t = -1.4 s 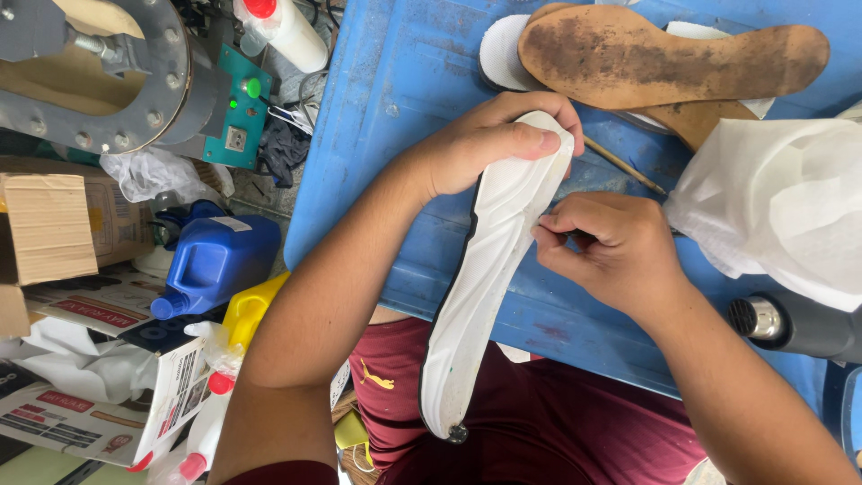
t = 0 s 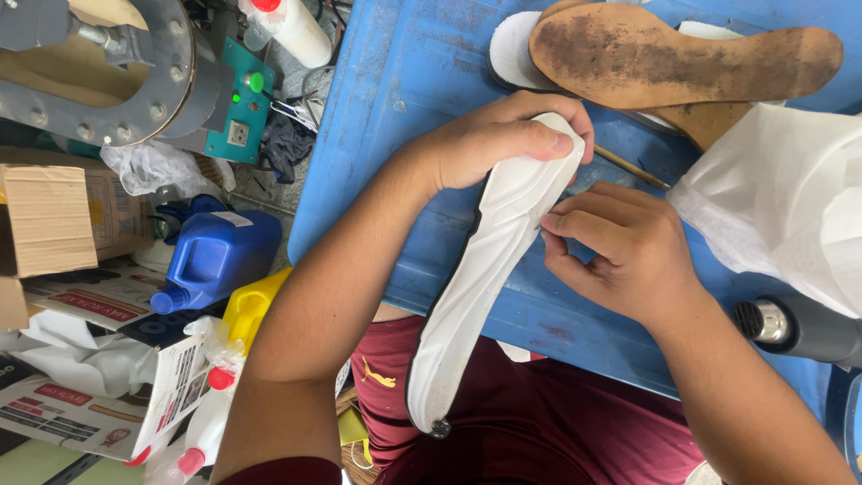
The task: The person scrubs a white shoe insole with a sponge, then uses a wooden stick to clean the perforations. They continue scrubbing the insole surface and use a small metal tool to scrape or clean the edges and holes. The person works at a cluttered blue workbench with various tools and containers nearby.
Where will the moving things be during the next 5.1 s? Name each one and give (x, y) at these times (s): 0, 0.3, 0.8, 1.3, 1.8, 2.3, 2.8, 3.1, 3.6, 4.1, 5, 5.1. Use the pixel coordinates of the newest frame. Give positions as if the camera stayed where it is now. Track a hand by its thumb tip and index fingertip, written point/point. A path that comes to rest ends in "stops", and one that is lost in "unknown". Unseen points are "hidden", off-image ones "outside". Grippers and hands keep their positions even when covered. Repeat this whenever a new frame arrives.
white shoe sole: (488, 267) (484, 266) (482, 268) (484, 268) (483, 254) (489, 262) (494, 264) (491, 264) (514, 262) (510, 250) stops
left hand: (565, 147)/(585, 158) (565, 150)/(585, 158) (562, 149)/(585, 158) (562, 152)/(586, 159) (532, 135)/(575, 130) (552, 130)/(577, 131) (560, 133)/(581, 137) (553, 133)/(579, 136) (507, 156)/(565, 125) (560, 241)/(558, 227) (558, 225)/(546, 224) (558, 231)/(546, 224)
right hand: (546, 235)/(552, 223) (540, 238)/(550, 230) (538, 235)/(554, 230) (541, 240)/(560, 238) (568, 236)/(577, 219) (539, 232)/(538, 214) (537, 240)/(538, 218) (543, 231)/(545, 216) (591, 192)/(582, 138) (580, 184)/(572, 125) (571, 195)/(577, 141) (573, 193)/(577, 142)

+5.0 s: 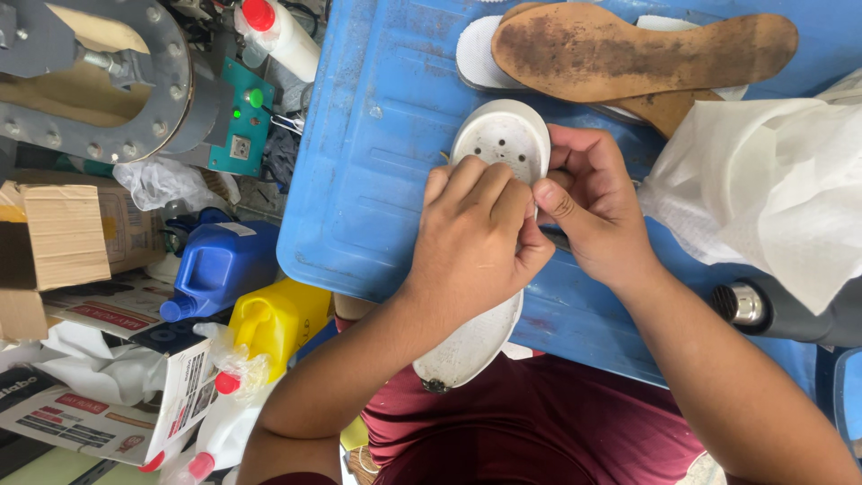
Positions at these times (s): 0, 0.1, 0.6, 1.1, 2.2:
left hand: (530, 216)/(516, 215) (530, 222)/(517, 215) (520, 226)/(511, 208) (530, 214)/(509, 189) (523, 228)/(516, 195)

